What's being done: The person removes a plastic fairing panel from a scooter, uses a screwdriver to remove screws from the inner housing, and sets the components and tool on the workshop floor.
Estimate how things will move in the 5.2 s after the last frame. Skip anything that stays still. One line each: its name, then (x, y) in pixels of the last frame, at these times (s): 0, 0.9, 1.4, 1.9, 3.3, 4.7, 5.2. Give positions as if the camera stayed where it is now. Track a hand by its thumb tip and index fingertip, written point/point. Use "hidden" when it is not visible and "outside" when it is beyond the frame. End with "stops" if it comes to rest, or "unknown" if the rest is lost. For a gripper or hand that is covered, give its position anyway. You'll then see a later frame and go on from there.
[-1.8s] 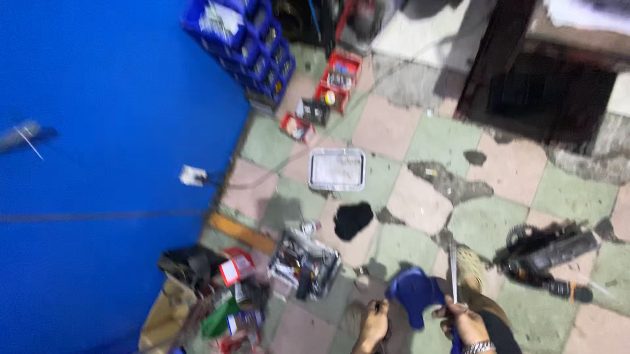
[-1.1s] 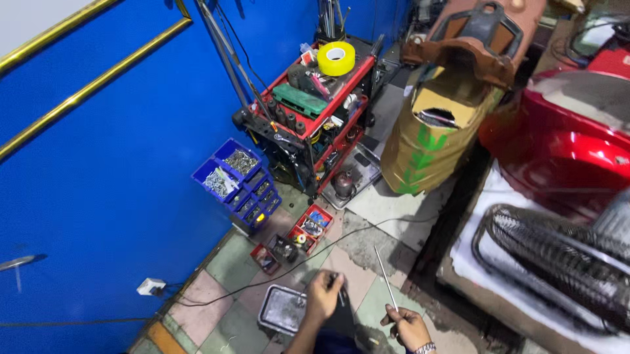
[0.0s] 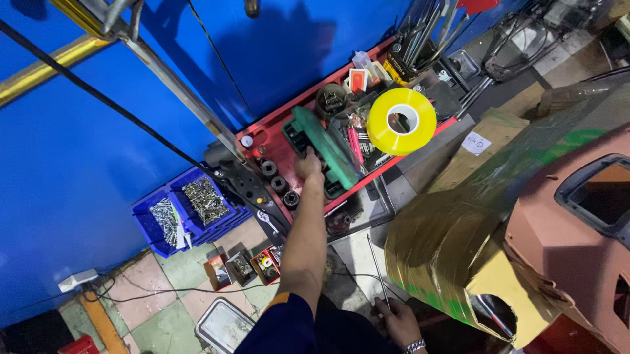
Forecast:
blue-handled screwdriver: (381, 283) outside outside outside outside outside outside
green plastic tool case: (322, 148) (402, 256) hidden hidden hidden hidden hidden
left hand: (309, 147)/(309, 149) outside outside outside outside outside outside
right hand: (378, 300)/(375, 312) outside outside outside outside outside outside

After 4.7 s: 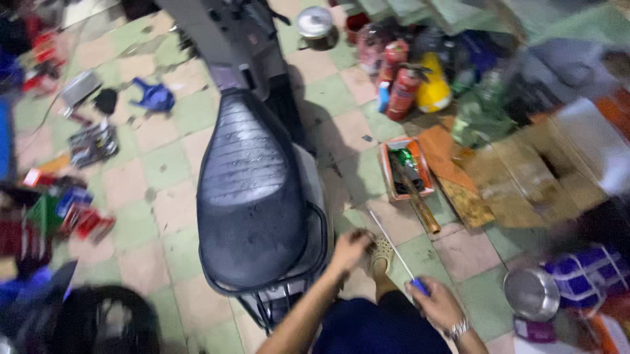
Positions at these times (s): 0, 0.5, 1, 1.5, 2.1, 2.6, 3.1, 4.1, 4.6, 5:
blue-handled screwdriver: (404, 264) (395, 142) (353, 63) (314, 37) (314, 75) (309, 92) (310, 97) (304, 107) (304, 104) (307, 101)
left hand: (371, 232)/(373, 233) (309, 79)/(310, 83) outside/(294, 14) outside (280, 96)/(277, 99) (271, 91)/(268, 93) (272, 95)/(273, 93) (272, 120)/(272, 125) (272, 100)/(273, 100) (274, 98)/(275, 97)
right hand: (406, 284)/(409, 294) (402, 151)/(404, 156) (351, 66)/(355, 76) (329, 33)/(327, 38) (318, 75)/(325, 80) (311, 93)/(315, 98) (314, 98)/(318, 104) (311, 107)/(315, 112) (309, 103)/(314, 108) (311, 99)/(316, 105)

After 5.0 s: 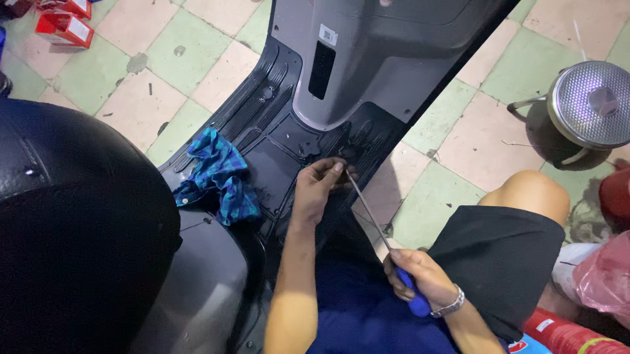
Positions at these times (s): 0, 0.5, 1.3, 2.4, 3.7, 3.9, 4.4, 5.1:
blue-handled screwdriver: (385, 241) (388, 238) (367, 185) (356, 177) (358, 176) (357, 177) (358, 176) (365, 177)
small panel screw: (345, 168) (366, 159) (405, 115) stops
left hand: (339, 165)/(345, 163) (361, 156)/(371, 158) (345, 222)/(347, 217) (320, 215)/(334, 216) (325, 220)/(334, 211) (328, 218)/(327, 207) (334, 211)/(330, 202) (349, 217)/(339, 198)
right hand: (396, 251)/(390, 272) (396, 242)/(385, 256) (367, 179)/(359, 177) (367, 157)/(359, 157) (371, 154)/(365, 157) (373, 154)/(364, 156) (380, 149)/(369, 149) (386, 147)/(374, 145)

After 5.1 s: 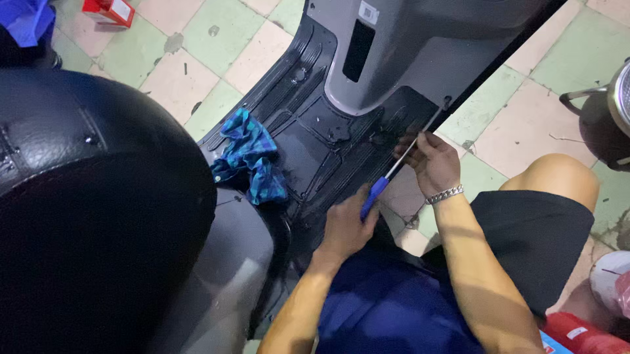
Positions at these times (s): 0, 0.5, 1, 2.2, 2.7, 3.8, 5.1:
blue-handled screwdriver: (397, 165) (296, 170) (306, 171) (375, 185) (402, 157) (461, 73) (483, 71)
small panel screw: hidden hidden (337, 131) (446, 106) (483, 54) outside outside
left hand: (377, 205)/(368, 186) (296, 211)/(298, 202) (300, 219)/(302, 207) (343, 233)/(341, 221) (363, 209)/(376, 207) (433, 129)/(418, 103) (423, 163)/(411, 121)
right hand: (422, 135)/(409, 133) (328, 149)/(331, 142) (337, 138)/(336, 129) (456, 104)/(443, 103) (476, 75)/(454, 72) (469, 53)/(460, 55) (515, 19)/(481, 35)

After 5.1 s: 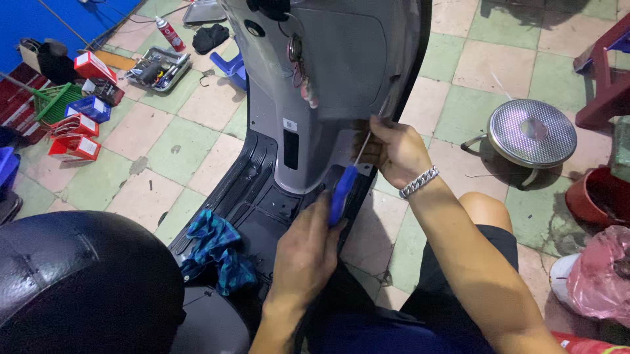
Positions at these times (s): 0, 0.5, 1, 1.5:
left hand: (337, 217)/(322, 190) (341, 213)/(324, 195) (334, 209)/(326, 178) (342, 207)/(329, 178)
right hand: (374, 116)/(360, 127) (374, 116)/(359, 123) (379, 113)/(363, 120) (376, 108)/(364, 112)

